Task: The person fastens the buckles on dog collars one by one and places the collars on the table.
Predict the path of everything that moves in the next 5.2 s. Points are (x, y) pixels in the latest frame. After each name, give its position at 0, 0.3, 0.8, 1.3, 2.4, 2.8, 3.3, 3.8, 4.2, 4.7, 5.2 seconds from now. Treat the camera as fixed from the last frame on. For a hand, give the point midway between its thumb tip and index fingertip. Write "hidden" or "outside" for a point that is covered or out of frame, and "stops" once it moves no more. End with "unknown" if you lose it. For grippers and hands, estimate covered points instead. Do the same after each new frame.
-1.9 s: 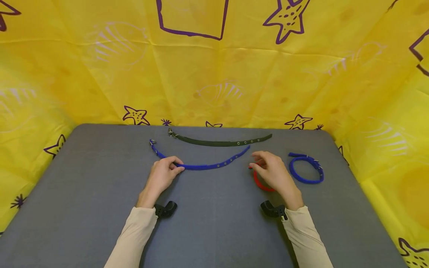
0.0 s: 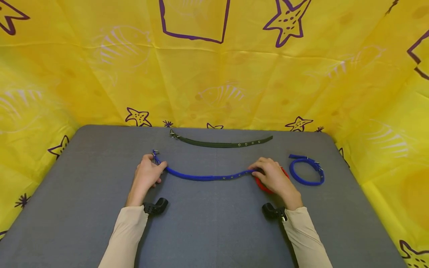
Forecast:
blue dog collar with metal buckle: (204, 179) (205, 184) (210, 191) (215, 199) (222, 216) (224, 217) (225, 219) (225, 221) (225, 221) (226, 225) (227, 225)
left hand: (154, 159) (156, 161) (164, 159) (175, 155) (193, 169) (201, 170) (205, 170) (210, 175) (213, 179) stops
right hand: (248, 174) (253, 172) (254, 164) (251, 156) (234, 169) (228, 175) (220, 183) stops

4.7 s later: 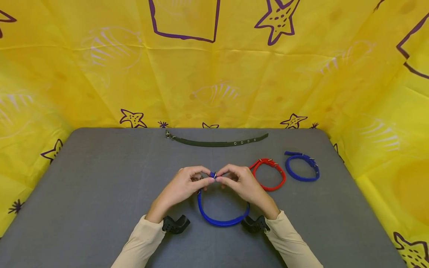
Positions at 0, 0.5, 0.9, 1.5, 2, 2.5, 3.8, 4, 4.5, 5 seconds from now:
blue dog collar with metal buckle: (223, 223) (223, 224) (215, 216) (216, 214) (218, 213) (218, 211) (220, 215) (222, 217) (223, 213) (222, 208)
left hand: (211, 180) (210, 178) (203, 172) (208, 177) (207, 179) (204, 175) (208, 179) (207, 179) (206, 176) (200, 173)

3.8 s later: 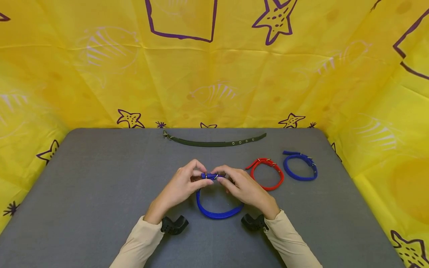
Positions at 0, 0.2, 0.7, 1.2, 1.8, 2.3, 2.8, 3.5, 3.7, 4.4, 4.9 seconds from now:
blue dog collar with metal buckle: (219, 216) (220, 217) (221, 214) (220, 209) (223, 196) (216, 197) stops
left hand: (206, 180) (206, 179) (204, 176) (199, 173) (193, 173) (208, 180) (206, 182) stops
right hand: (211, 179) (213, 178) (213, 179) (218, 178) (223, 174) (215, 179) (215, 180) stops

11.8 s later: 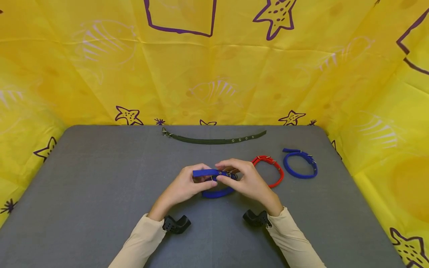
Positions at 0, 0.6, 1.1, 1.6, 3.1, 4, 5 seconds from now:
blue dog collar with metal buckle: (217, 194) (210, 196) (206, 198) (204, 198) (202, 196) (211, 189) (212, 186)

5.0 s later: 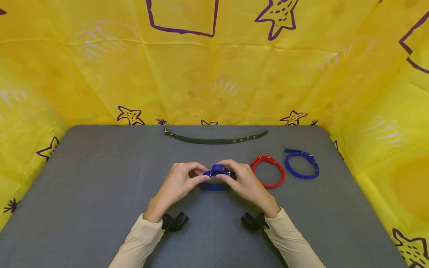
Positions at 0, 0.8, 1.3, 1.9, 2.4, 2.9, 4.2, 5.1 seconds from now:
blue dog collar with metal buckle: (214, 186) (213, 186) (216, 181) (214, 174) (218, 185) (219, 188) (224, 178) (224, 178)
left hand: (206, 176) (202, 179) (201, 186) (187, 177) (198, 175) (200, 177) (192, 164) (174, 141)
right hand: (214, 173) (213, 176) (212, 182) (217, 176) (220, 169) (225, 175) (245, 156) (253, 142)

